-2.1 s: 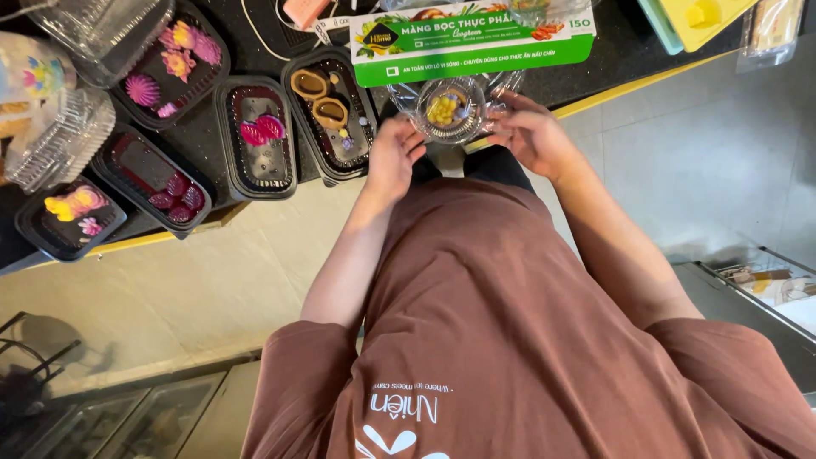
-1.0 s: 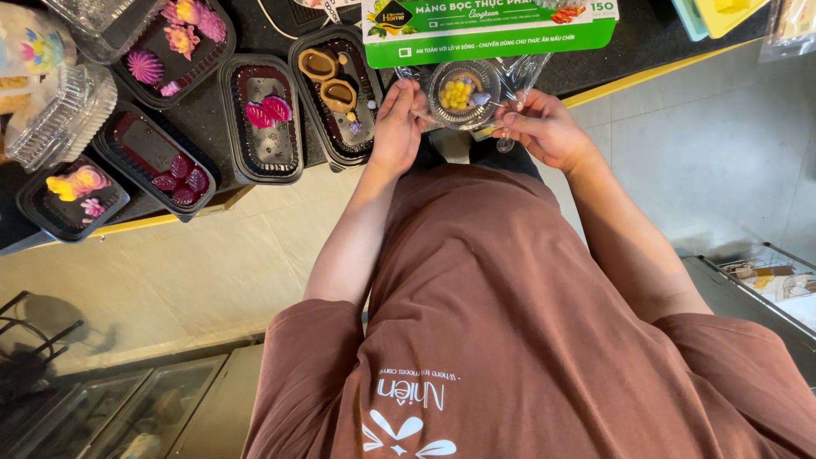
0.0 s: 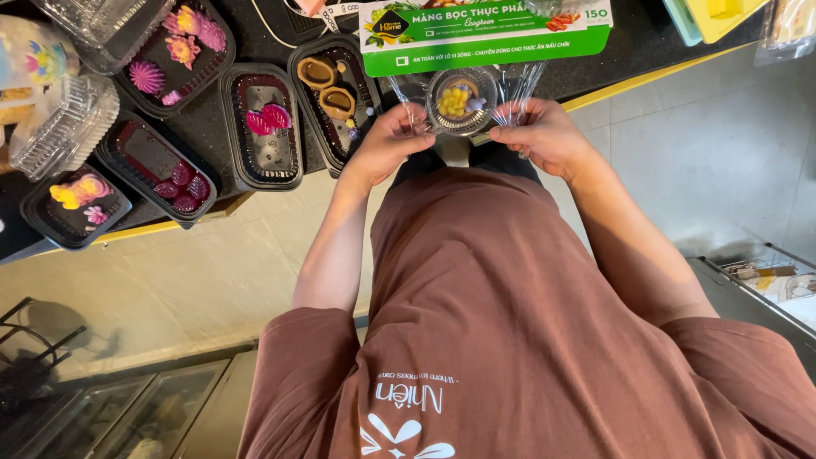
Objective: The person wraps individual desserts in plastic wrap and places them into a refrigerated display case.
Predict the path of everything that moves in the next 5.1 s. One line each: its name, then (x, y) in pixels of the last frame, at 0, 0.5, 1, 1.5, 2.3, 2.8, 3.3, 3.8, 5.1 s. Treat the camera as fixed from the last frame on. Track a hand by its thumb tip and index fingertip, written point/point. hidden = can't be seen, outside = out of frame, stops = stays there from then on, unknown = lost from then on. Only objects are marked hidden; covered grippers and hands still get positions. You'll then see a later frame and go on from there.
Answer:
round clear container with yellow flower dessert: (460, 101) (460, 101) (460, 101) (460, 101) (467, 107) (467, 98) (511, 97) (590, 77) (521, 120)
green and white plastic wrap box: (485, 33) (485, 33) (485, 33) (485, 33) (485, 33) (485, 33) (538, 6) outside outside
sheet of clear plastic wrap: (463, 98) (463, 101) (465, 103) (466, 105) (468, 103) (466, 94) (509, 73) (558, 56) (538, 74)
left hand: (430, 141)/(426, 118) (433, 147)/(423, 131) (436, 136)/(434, 125) (415, 90)/(424, 90) (421, 82)/(419, 100) (408, 92)/(427, 80) (550, 109)/(449, 78) (589, 82)/(511, 55) (579, 96)/(496, 76)
right hand: (494, 133)/(497, 117) (499, 134)/(507, 124) (501, 133)/(506, 124) (518, 108)/(507, 100) (504, 102)/(503, 95) (513, 87)/(506, 78) (637, 24)/outside (672, 2)/outside (454, 54)/(455, 45)

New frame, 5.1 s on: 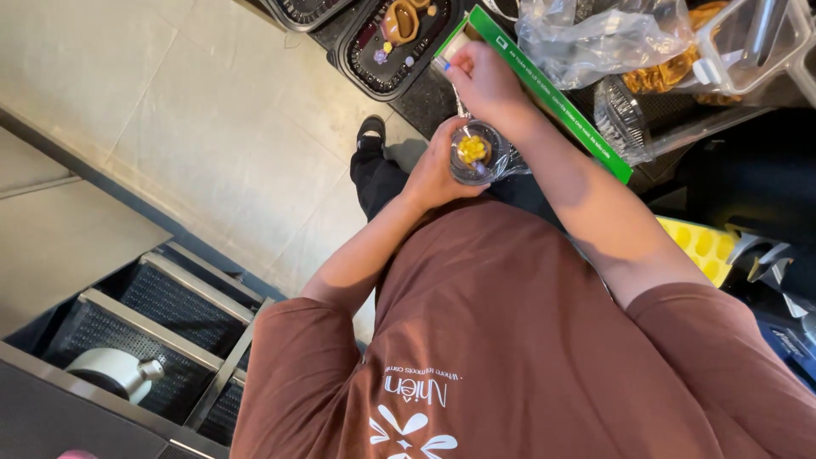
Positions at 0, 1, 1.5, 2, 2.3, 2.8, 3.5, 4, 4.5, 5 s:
round clear container with yellow flower dessert: (477, 153) (376, 153) (205, 150) (100, 103) (116, 33) outside outside outside outside outside
green and white plastic wrap box: (541, 102) (495, 51) (495, 51) hidden hidden hidden hidden hidden hidden hidden
sheet of clear plastic wrap: (481, 145) (373, 144) (203, 142) (99, 95) (122, 33) outside outside outside outside outside
left hand: (483, 185)/(462, 116) (403, 191)/(339, 120) (238, 184)/(127, 116) (142, 139)/(21, 55) (145, 87)/outside outside outside outside (253, 15)/outside (273, 30)/outside
right hand: (451, 71)/(457, 68) (407, 88)/(366, 90) (146, 72)/(159, 85) (60, 29)/outside outside outside outside outside outside (401, 48)/(415, 49)

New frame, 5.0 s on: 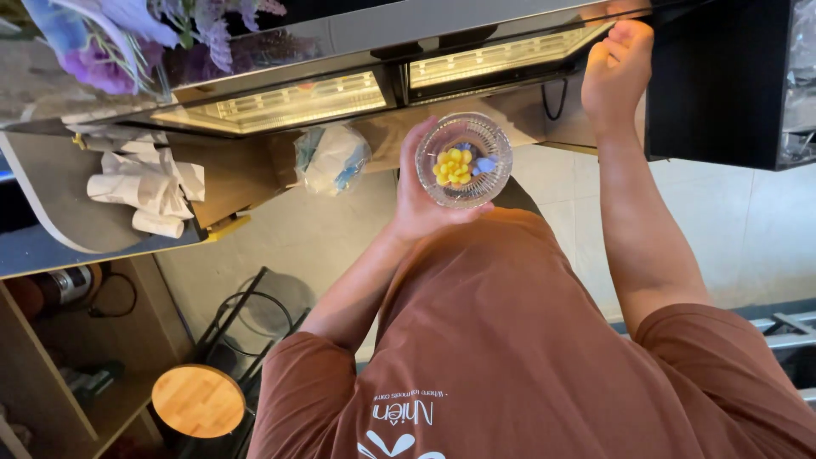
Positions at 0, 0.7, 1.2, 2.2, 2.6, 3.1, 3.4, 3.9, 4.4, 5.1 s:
round clear container with yellow flower dessert: (463, 161) (490, 146) (502, 172) (519, 114) (511, 67) (502, 9) outside outside outside outside
sheet of clear plastic wrap: (463, 161) (490, 146) (502, 172) (519, 114) (511, 67) (502, 9) outside outside outside outside
black-framed sliding glass door: (507, 60) (530, 53) (463, 88) hidden hidden hidden hidden hidden hidden hidden
left hand: (485, 210)/(432, 120) (512, 198)/(459, 102) (515, 220)/(477, 127) (533, 127)/(534, 99) (538, 105)/(532, 81) (483, 35)/(490, 17) (392, 19)/(406, 0) outside outside outside
right hand: (603, 45)/(620, 23) (597, 46)/(636, 22) (517, 119)/(513, 84) (568, 100)/(564, 69) (575, 96)/(578, 82) (587, 77)/(573, 65) (551, 26)/(547, 9) outside outside outside

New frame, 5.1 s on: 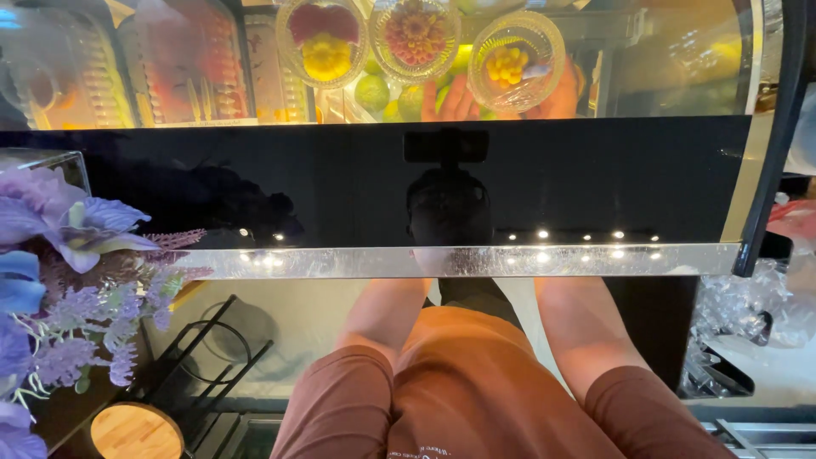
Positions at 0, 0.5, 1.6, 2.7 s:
round clear container with yellow flower dessert: (516, 61) (515, 35) (502, 37) (518, 0)
sheet of clear plastic wrap: (516, 61) (515, 35) (502, 37) (518, 0)
left hand: (460, 105)/(431, 80) (403, 104)/(402, 84) (329, 92)/(335, 80) (417, 109)/(410, 87)
right hand: (542, 72)/(558, 42) (486, 76)/(540, 12) (476, 77)/(521, 19) (512, 72)/(563, 30)

